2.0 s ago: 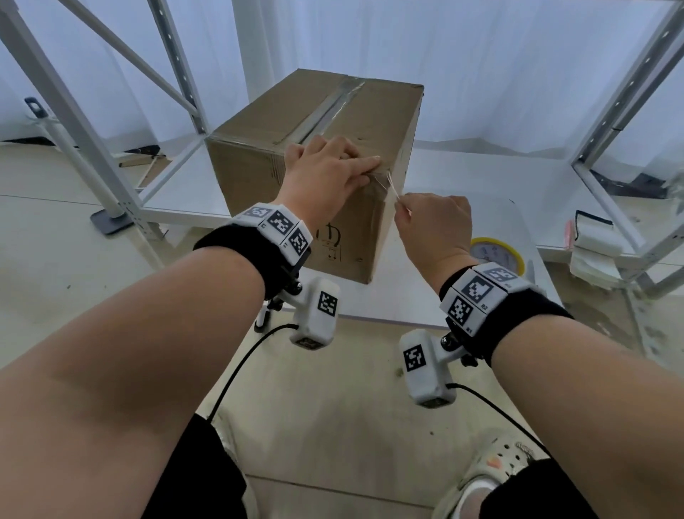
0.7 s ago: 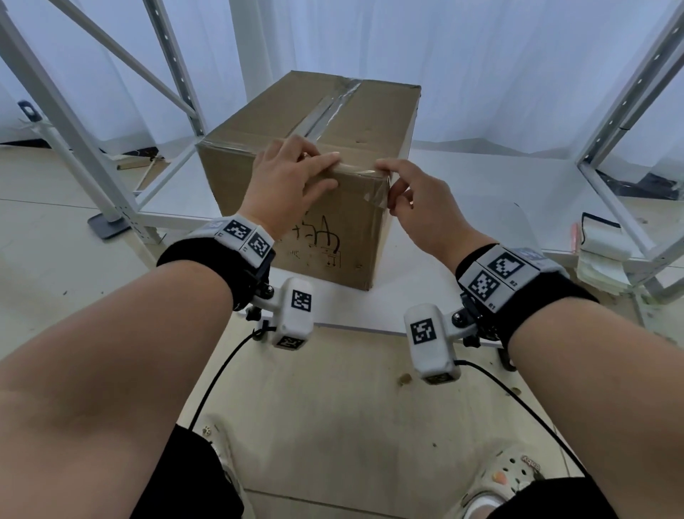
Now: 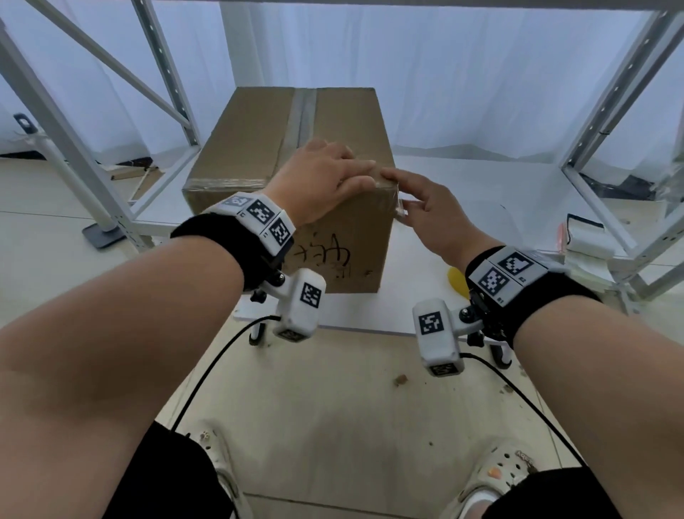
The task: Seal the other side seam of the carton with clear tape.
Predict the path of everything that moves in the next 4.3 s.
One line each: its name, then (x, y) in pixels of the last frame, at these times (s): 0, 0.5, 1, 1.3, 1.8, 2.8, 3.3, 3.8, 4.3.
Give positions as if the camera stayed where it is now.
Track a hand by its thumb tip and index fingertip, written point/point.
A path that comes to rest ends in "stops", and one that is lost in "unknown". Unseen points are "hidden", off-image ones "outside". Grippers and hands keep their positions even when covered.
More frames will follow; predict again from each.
left hand: (371, 183)/(371, 160) (377, 195)/(371, 156) (383, 199)/(370, 158) (368, 192)/(358, 162) (365, 190)/(364, 160) (366, 207)/(357, 173) (264, 197)/(255, 163) (266, 184)/(271, 156) (255, 205)/(263, 179)
right hand: (411, 211)/(382, 176) (417, 195)/(390, 176) (404, 198)/(389, 193) (389, 198)/(387, 200) (381, 200)/(380, 184) (374, 205)/(374, 164) (381, 189)/(372, 168) (330, 186)/(333, 160) (362, 179)/(389, 158)

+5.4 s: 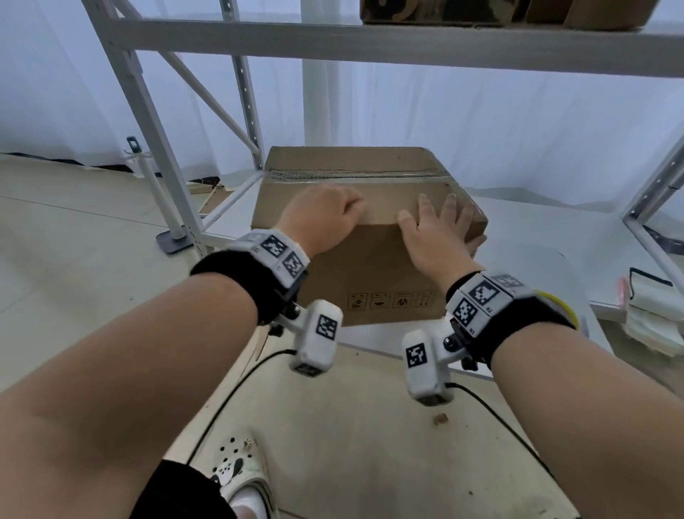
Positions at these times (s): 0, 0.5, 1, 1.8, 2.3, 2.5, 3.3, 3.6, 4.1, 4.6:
brown cardboard carton: (366, 230) (376, 237) (371, 240) (398, 233) (397, 225) stops
yellowish roll of clear tape: (558, 309) (558, 309) (558, 309) (558, 309) (558, 309) (558, 309) (544, 312) (516, 303) (426, 295) (400, 294)
left hand: (365, 202)/(364, 200) (358, 221)/(361, 197) (337, 227)/(342, 200) (399, 241)/(394, 210) (518, 295)/(533, 281) (541, 318)/(556, 296) (548, 326)/(532, 317) (532, 308)/(514, 303) (453, 284)/(447, 293) (434, 261)/(413, 275)
right hand: (404, 214)/(421, 198) (392, 216)/(396, 205) (387, 252)/(385, 220) (490, 237)/(468, 213) (628, 288)/(597, 279) (627, 314)/(601, 304) (580, 318)/(557, 298) (547, 281)/(532, 268) (458, 264)/(453, 266) (442, 236)/(436, 241)

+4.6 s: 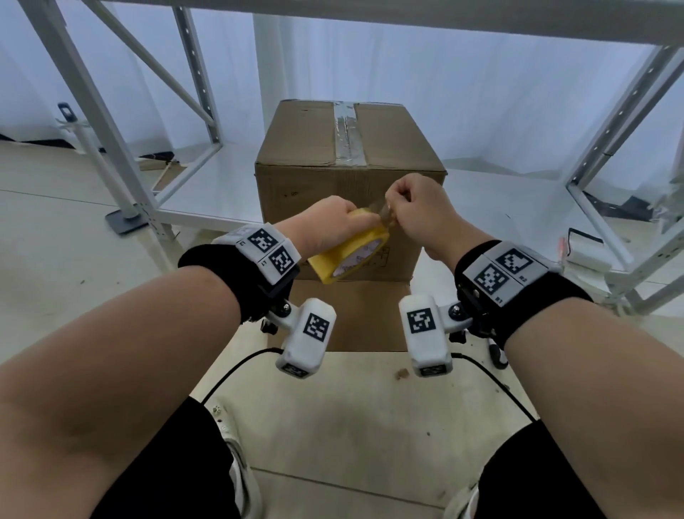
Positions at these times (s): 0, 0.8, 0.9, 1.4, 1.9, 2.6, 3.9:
brown cardboard carton: (347, 184) (347, 184) (347, 184) (347, 184) (347, 184) (355, 186) (344, 199)
yellowish roll of clear tape: (349, 248) (367, 265) (366, 274) (369, 257) (371, 254) (381, 262) (372, 185)
left hand: (381, 215)/(364, 231) (391, 223)/(382, 227) (388, 226)/(384, 232) (375, 195)/(371, 201) (355, 184)/(353, 190) (321, 168)/(301, 127) (304, 176)/(301, 193)
right hand: (388, 191)/(383, 197) (390, 204)/(387, 189) (415, 183)/(419, 153) (374, 218)/(365, 216) (352, 211)/(349, 212) (363, 214)/(366, 220) (298, 145)/(305, 138)

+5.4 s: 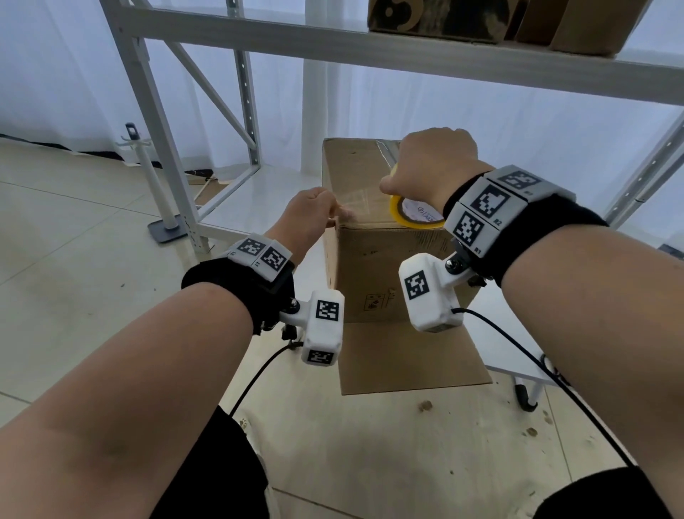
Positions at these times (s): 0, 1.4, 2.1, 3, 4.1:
yellowish roll of clear tape: (419, 207) (419, 189) (399, 195) (392, 196) (381, 198)
left hand: (329, 198)/(338, 209) (333, 204)/(330, 219) (322, 217)/(325, 228) (316, 218)/(320, 226) (325, 232)/(319, 245)
right hand: (386, 174)/(418, 175) (402, 154)/(441, 142) (357, 177)/(414, 141) (357, 174)/(398, 148) (342, 175)/(387, 146)

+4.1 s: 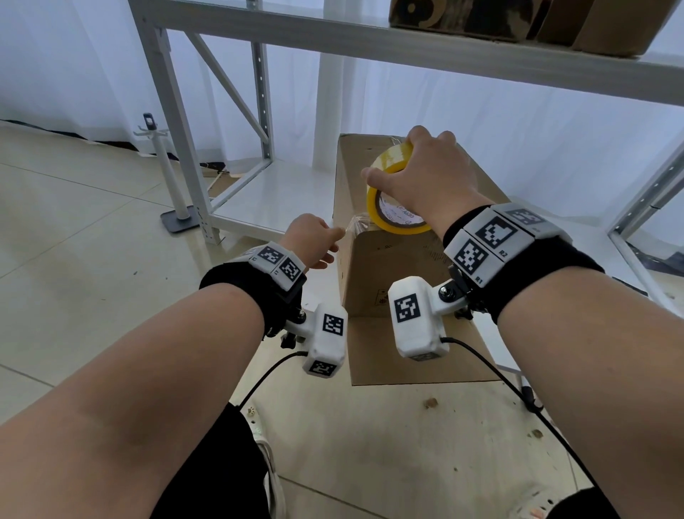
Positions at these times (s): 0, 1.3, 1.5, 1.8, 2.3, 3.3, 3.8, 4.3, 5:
yellowish roll of clear tape: (400, 192) (403, 190) (405, 190) (406, 188) (417, 187) stops
left hand: (341, 225)/(335, 238) (349, 230)/(363, 239) (349, 258)/(358, 262) (340, 248)/(364, 232) (341, 222)/(357, 196) (353, 248)/(361, 215) (364, 256)/(360, 215) (365, 252)/(360, 215) (371, 231)/(363, 216)
right hand: (363, 168)/(407, 140) (368, 165)/(415, 142) (373, 161)/(418, 141) (384, 152)/(419, 141) (415, 145)/(431, 148) (426, 140)/(431, 150) (424, 143)/(433, 146) (426, 140)/(432, 150) (425, 139)/(433, 152)

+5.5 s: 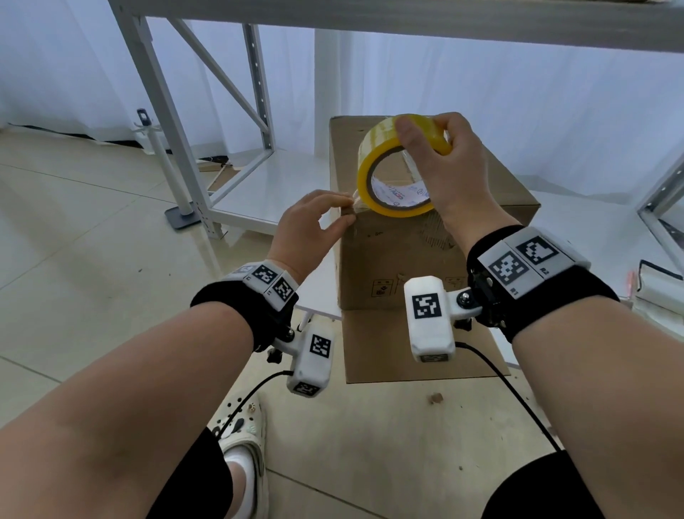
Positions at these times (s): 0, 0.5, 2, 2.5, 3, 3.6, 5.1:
brown cardboard carton: (418, 214) (418, 214) (415, 216) (421, 218) (421, 217) (411, 214) (400, 211)
yellowish roll of clear tape: (402, 167) (434, 161) (431, 158) (458, 178) (449, 178) (441, 173) (441, 177)
left hand: (350, 215)/(350, 199) (346, 213)/(348, 197) (360, 221)/(366, 198) (365, 214)/(379, 191) (353, 211)/(358, 191) (358, 210)/(373, 188) (352, 224)/(350, 181)
right hand: (401, 120)/(418, 128) (411, 115)/(444, 111) (402, 118)/(436, 104) (425, 144)/(457, 122) (413, 151)/(441, 125) (426, 126)/(453, 137) (399, 142)/(421, 146)

